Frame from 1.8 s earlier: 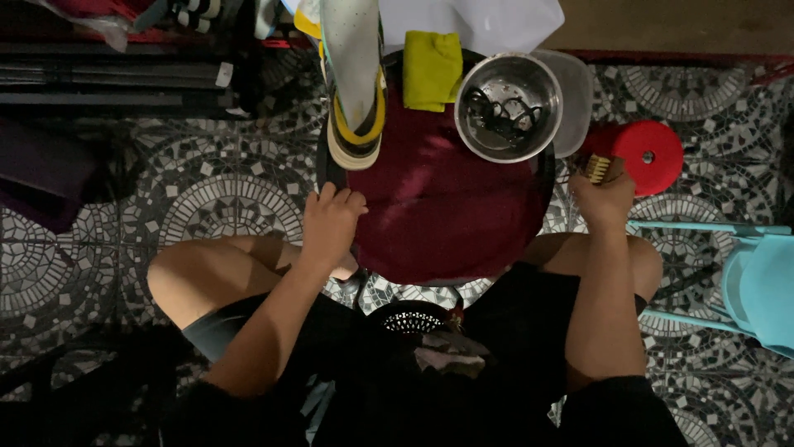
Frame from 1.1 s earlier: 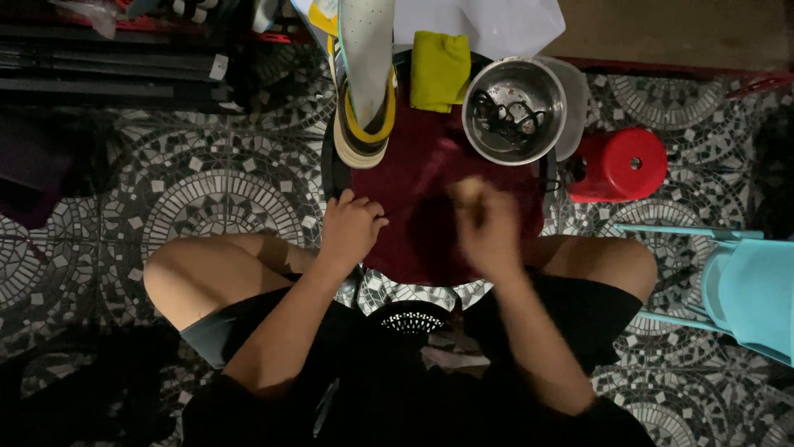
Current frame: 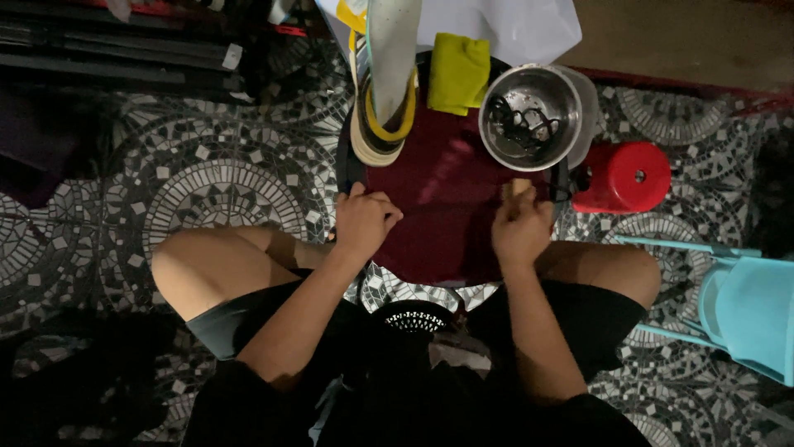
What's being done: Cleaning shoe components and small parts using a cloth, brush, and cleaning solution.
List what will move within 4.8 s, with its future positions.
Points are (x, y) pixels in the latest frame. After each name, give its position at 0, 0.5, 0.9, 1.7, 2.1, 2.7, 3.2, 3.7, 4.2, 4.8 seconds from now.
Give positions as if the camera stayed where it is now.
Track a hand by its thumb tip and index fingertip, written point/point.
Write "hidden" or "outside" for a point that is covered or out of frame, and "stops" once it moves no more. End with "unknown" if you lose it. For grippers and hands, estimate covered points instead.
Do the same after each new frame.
small wooden scrub brush: (519, 194) (501, 190) (449, 197) (521, 191) (564, 195) (540, 189) (601, 209) (600, 207) (611, 211) (607, 209)
flat black shoelace: (452, 212) (448, 204) (485, 200) (451, 207) (465, 205) (474, 201) (491, 201) (491, 200) (494, 199) (485, 196)
left hand: (402, 207)/(396, 218) (401, 206)/(397, 218) (401, 205)/(395, 216) (399, 208)/(394, 215) (423, 213)/(419, 206) (429, 198)/(425, 198) (440, 202)/(435, 203) (438, 200)/(439, 198) (439, 198)/(438, 198) (421, 206)/(415, 204)
right hand: (509, 206)/(525, 195) (489, 205)/(500, 204) (443, 214)/(452, 212) (511, 201)/(531, 190) (560, 191)/(578, 182) (540, 187)/(555, 176) (578, 200)/(596, 204) (572, 204)/(592, 201) (583, 200)/(599, 203) (580, 201)/(600, 199)

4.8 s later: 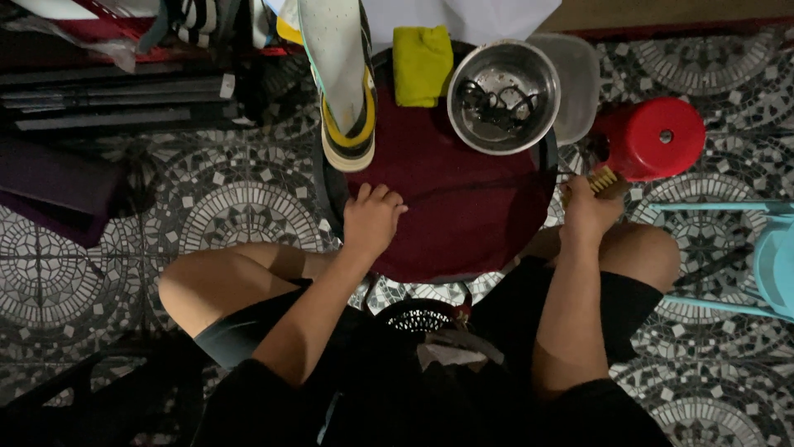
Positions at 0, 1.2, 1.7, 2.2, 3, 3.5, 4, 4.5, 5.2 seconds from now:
small wooden scrub brush: (607, 183) (601, 183) (599, 184) (602, 180) (439, 194) (430, 199) (391, 199) (496, 180) (500, 179)
flat black shoelace: (469, 186) (438, 192) (440, 202) (439, 201) (412, 205) (467, 193) (460, 198) (429, 205) (431, 204)
left hand: (403, 205)/(398, 204) (346, 232)/(334, 229) (332, 229)/(325, 235) (320, 224)/(323, 215) (381, 217)/(378, 212) (374, 210)/(375, 223) (373, 213)/(370, 223) (376, 209)/(368, 225) (376, 212)/(376, 220)
right hand: (573, 177)/(599, 172) (567, 175)/(589, 173) (568, 178)/(581, 177) (574, 176)/(586, 173) (441, 219)/(447, 197) (424, 219)/(437, 202) (393, 219)/(402, 209) (495, 194)/(506, 189) (492, 198)/(508, 197)

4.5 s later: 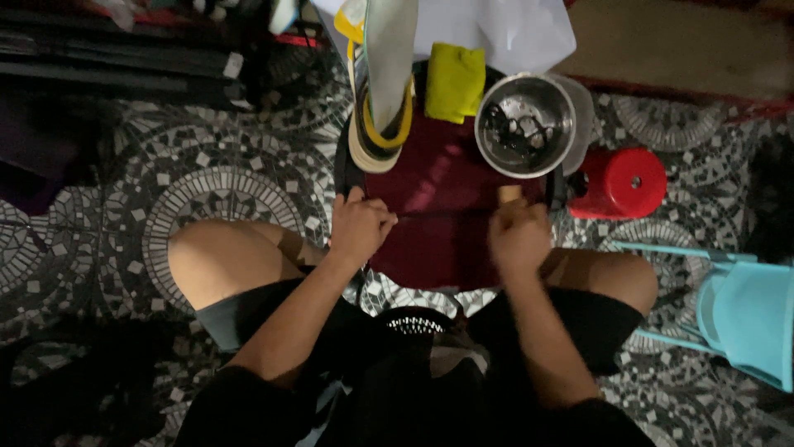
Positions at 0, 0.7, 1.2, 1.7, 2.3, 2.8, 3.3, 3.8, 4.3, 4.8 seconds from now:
small wooden scrub brush: (510, 199) (512, 198) (490, 203) (396, 206) (437, 202) (525, 202) (425, 205) (442, 202) (524, 200) (433, 205)
flat black shoelace: (449, 214) (449, 213) (443, 215) (468, 212) (411, 216) (449, 211) (479, 214) (412, 215) (447, 216) (483, 211)
right hand: (507, 211)/(517, 208) (503, 215)/(517, 216) (483, 220)/(495, 215) (397, 233)/(408, 210) (429, 226)/(442, 209) (518, 213)/(537, 207) (422, 226)/(435, 218) (430, 219)/(443, 217) (515, 210)/(532, 204) (431, 221)/(443, 210)

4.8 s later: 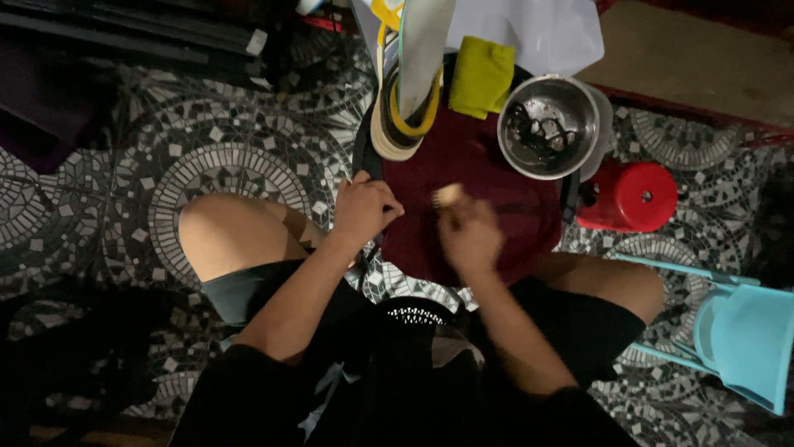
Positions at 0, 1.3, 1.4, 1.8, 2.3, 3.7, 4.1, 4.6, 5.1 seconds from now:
small wooden scrub brush: (448, 199) (406, 199) (430, 198) (503, 190) (519, 203) (640, 216) (607, 213) (597, 207) (647, 204)
flat black shoelace: (499, 209) (477, 213) (485, 212) (450, 206) (459, 209) (472, 210) (474, 210) (468, 212) (485, 206)
right hand: (445, 214)/(458, 205) (403, 217)/(413, 210) (423, 225)/(436, 216) (492, 204)/(500, 205) (510, 217)/(522, 219) (700, 221)/(637, 213) (573, 223)/(595, 209) (569, 216)/(587, 204) (617, 202)/(624, 203)

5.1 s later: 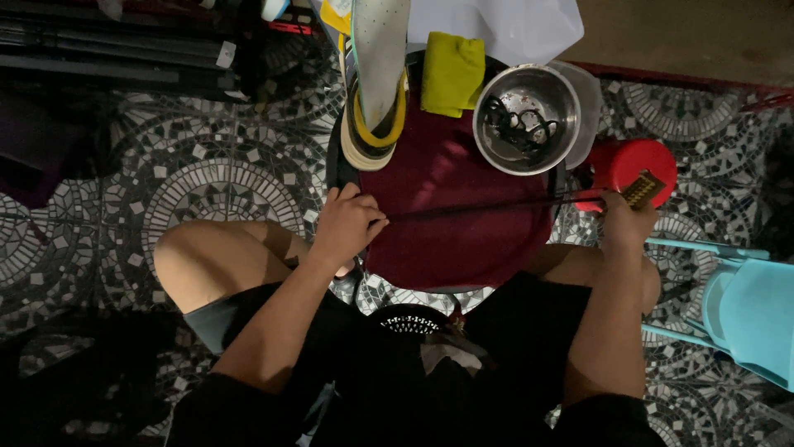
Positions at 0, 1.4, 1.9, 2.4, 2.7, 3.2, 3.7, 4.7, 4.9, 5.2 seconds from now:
small wooden scrub brush: (640, 191) (503, 195) (489, 204) (468, 206) (469, 205) (468, 206) (460, 203) (427, 205) (432, 203) (521, 194)
flat black shoelace: (471, 207) (442, 211) (426, 215) (423, 214) (426, 213) (428, 213) (421, 217) (488, 209) (488, 209) (451, 216)
left hand: (389, 219)/(386, 219) (394, 213)/(387, 225) (309, 184)/(316, 185) (343, 244)/(333, 228) (342, 241)/(335, 231) (333, 237)/(330, 236) (352, 212)/(355, 210) (399, 221)/(397, 224) stops
right hand: (608, 191)/(616, 192) (493, 207)/(510, 210) (484, 211)/(497, 204) (468, 208)/(475, 205) (467, 207)/(474, 207) (468, 209)/(475, 207) (457, 209)/(466, 209) (420, 231)/(433, 215) (430, 223)/(440, 212) (507, 205)/(525, 195)

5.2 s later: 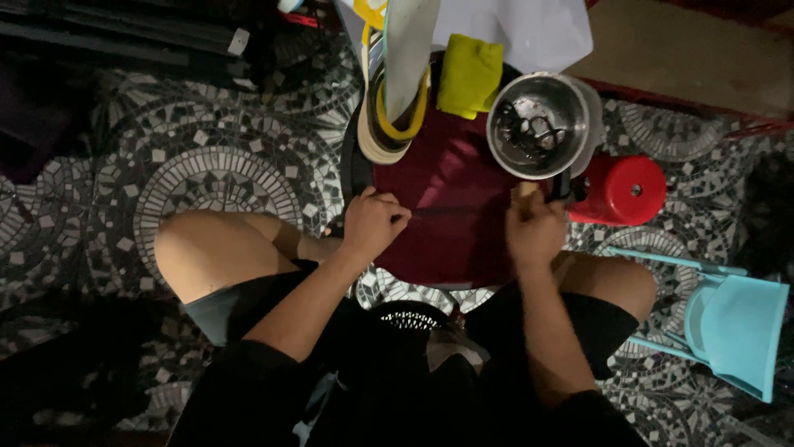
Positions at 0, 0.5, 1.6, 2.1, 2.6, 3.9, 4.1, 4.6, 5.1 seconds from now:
small wooden scrub brush: (527, 195) (479, 199) (606, 195) (598, 201) (631, 193) (437, 203) (507, 200) (430, 199) (448, 195)
flat black shoelace: (459, 211) (445, 211) (477, 209) (476, 209) (481, 209) (489, 206) (455, 212) (488, 207) (423, 210)
left hand: (406, 212)/(406, 215) (405, 211)/(406, 214) (412, 217)/(409, 213) (410, 218)/(408, 215) (412, 227)/(410, 215) (411, 212)/(406, 217) stops
right hand: (513, 205)/(532, 196) (473, 206)/(485, 201) (575, 204)/(590, 193) (575, 192)/(575, 199) (601, 193)/(610, 195) (429, 218)/(449, 205) (500, 211)/(510, 213) (424, 218)/(439, 209) (440, 218)/(451, 214)

